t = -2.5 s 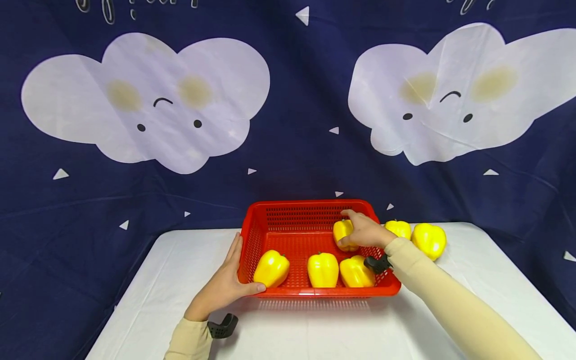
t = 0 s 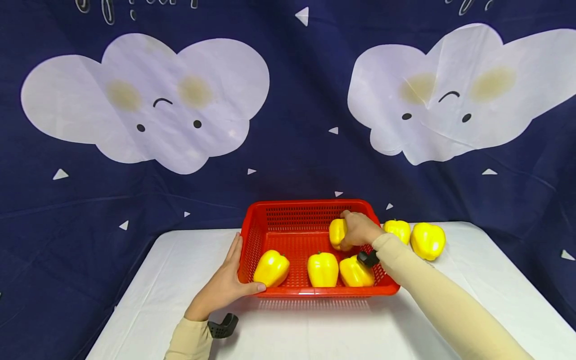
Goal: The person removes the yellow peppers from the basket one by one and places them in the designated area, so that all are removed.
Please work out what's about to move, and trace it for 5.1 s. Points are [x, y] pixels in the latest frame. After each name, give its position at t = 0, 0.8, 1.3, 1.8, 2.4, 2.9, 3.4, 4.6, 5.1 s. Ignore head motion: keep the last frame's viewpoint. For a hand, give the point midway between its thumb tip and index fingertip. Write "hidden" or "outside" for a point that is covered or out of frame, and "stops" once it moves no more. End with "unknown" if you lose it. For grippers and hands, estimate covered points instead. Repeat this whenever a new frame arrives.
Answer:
yellow bell pepper: [342, 234] [341, 230] [349, 227] [363, 223] [377, 220] [395, 219] [413, 222] [449, 231] [459, 234]
right hand: [342, 232] [343, 228] [351, 227] [365, 223] [382, 219] [401, 218] [418, 221] [455, 230] [464, 233]

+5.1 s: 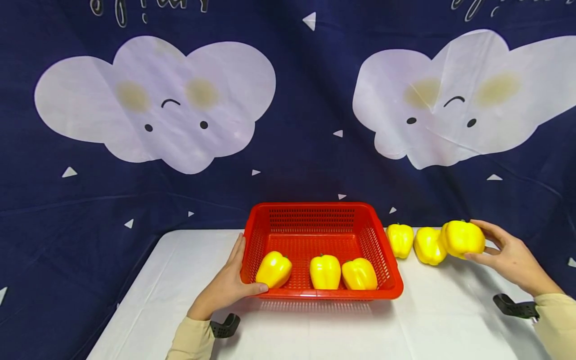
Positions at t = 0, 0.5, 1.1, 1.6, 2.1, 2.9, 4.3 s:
yellow bell pepper: [463, 239] [469, 242] [470, 249] [469, 251] [468, 251] [466, 250] [463, 247]
right hand: [468, 238] [474, 239] [475, 244] [475, 248] [473, 250] [470, 249] [403, 220]

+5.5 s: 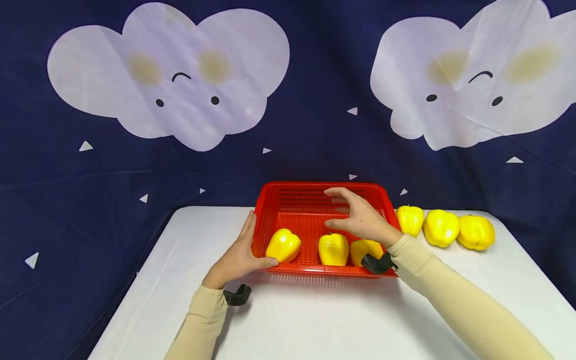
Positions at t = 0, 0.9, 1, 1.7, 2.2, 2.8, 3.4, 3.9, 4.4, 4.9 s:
yellow bell pepper: [283, 246] [283, 246] [283, 246] [283, 246] [280, 246] [278, 244] [278, 245] [278, 243] [280, 235] [293, 224]
right hand: [326, 209] [291, 223] [290, 225] [286, 243] [279, 248] [278, 248] [279, 247] [280, 246] [281, 236] [294, 225]

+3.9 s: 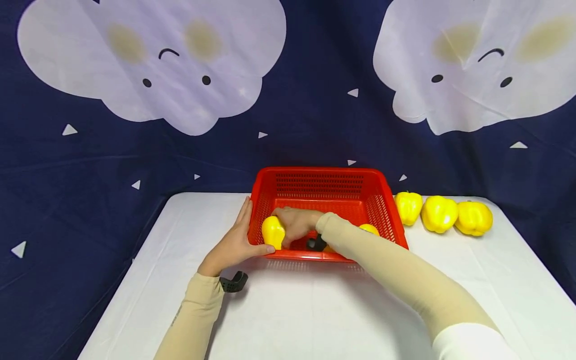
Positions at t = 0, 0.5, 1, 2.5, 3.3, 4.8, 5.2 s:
yellow bell pepper: [275, 232] [277, 224] [290, 213] [364, 203] [404, 207] [430, 225] [425, 234]
right hand: [277, 234] [278, 225] [291, 214] [366, 204] [408, 209] [437, 224] [430, 233]

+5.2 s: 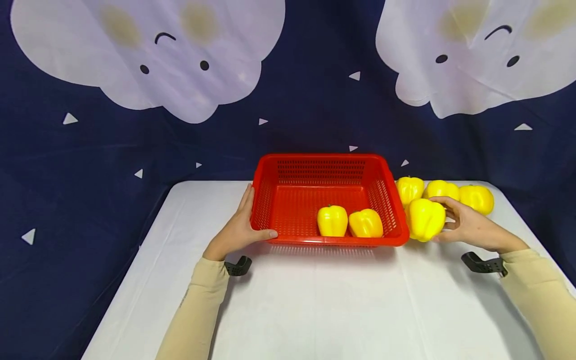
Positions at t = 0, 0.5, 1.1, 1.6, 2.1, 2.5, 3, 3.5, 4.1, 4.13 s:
yellow bell pepper: [426, 220] [418, 226] [416, 228] [416, 229] [418, 234] stops
right hand: [432, 218] [424, 224] [422, 227] [422, 225] [435, 210] [415, 197] [374, 190] [344, 195] [336, 209] [336, 210]

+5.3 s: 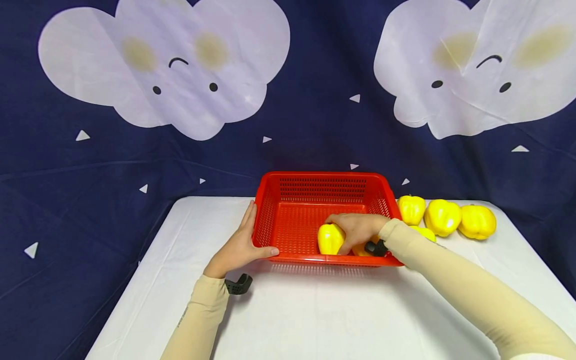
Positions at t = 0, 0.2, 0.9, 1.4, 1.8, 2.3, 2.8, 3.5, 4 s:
yellow bell pepper: [332, 239] [331, 239] [330, 236] [336, 231] [349, 228] [376, 220] [396, 219] [432, 224] [453, 229]
right hand: [332, 243] [332, 243] [331, 239] [338, 231] [352, 226] [379, 221] [401, 220] [437, 224] [458, 229]

